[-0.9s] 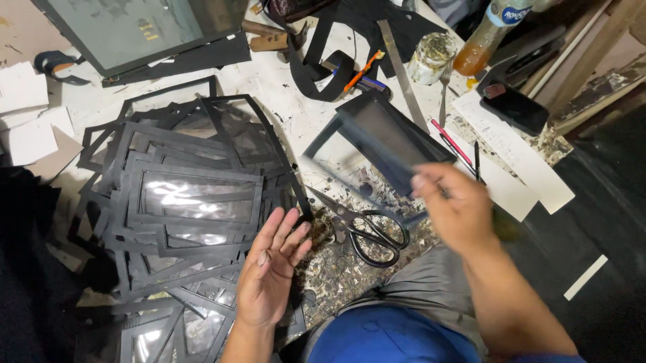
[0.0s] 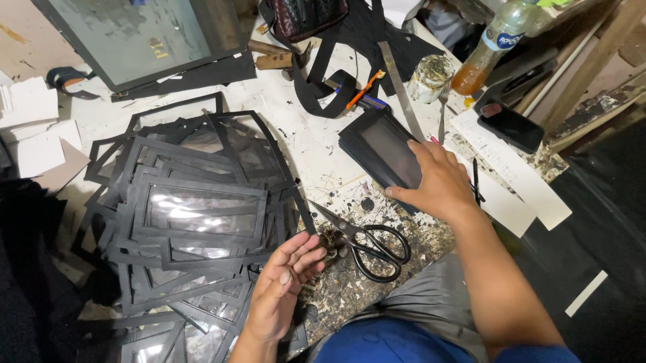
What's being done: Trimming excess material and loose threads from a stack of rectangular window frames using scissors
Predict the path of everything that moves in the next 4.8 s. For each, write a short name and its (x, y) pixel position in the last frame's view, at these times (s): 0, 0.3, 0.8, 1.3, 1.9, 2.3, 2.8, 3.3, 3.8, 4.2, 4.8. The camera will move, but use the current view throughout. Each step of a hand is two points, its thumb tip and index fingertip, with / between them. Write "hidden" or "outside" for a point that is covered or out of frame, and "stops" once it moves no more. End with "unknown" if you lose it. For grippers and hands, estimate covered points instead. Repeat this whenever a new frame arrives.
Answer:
black-edged clear window frame: (200, 213) (200, 213) (200, 213) (200, 213) (200, 213) (200, 213) (180, 221) (166, 214) (269, 208) (308, 222) (357, 251)
left hand: (288, 273)/(306, 234) (289, 276)/(306, 236) (291, 277)/(306, 236) (292, 275)/(307, 235) (298, 274)/(303, 234) (287, 266)/(284, 244) (149, 242)/(79, 237) (85, 257)/(69, 254) (179, 244)/(167, 233) (206, 247)/(192, 244) (332, 252)/(322, 238)
right hand: (389, 191)/(412, 142) (395, 185)/(414, 139) (394, 187)/(414, 142) (395, 178)/(412, 132) (381, 190)/(409, 136) (376, 249)/(388, 256) (378, 249)/(381, 235) (378, 251)/(381, 240) (375, 265)/(356, 224) (377, 246)/(368, 232) (387, 277)/(363, 234)

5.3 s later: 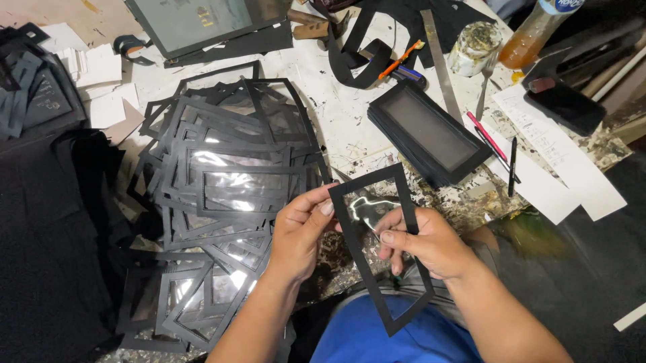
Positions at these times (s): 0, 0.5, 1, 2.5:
black-edged clear window frame: (382, 247) (383, 257) (351, 226) (370, 257)
left hand: (330, 206)/(334, 186) (338, 217)/(344, 214) (314, 199)/(322, 208) (295, 218)/(302, 224)
right hand: (382, 238)/(377, 231) (381, 245)/(375, 240) (350, 236)/(374, 183) (348, 241)/(335, 231)

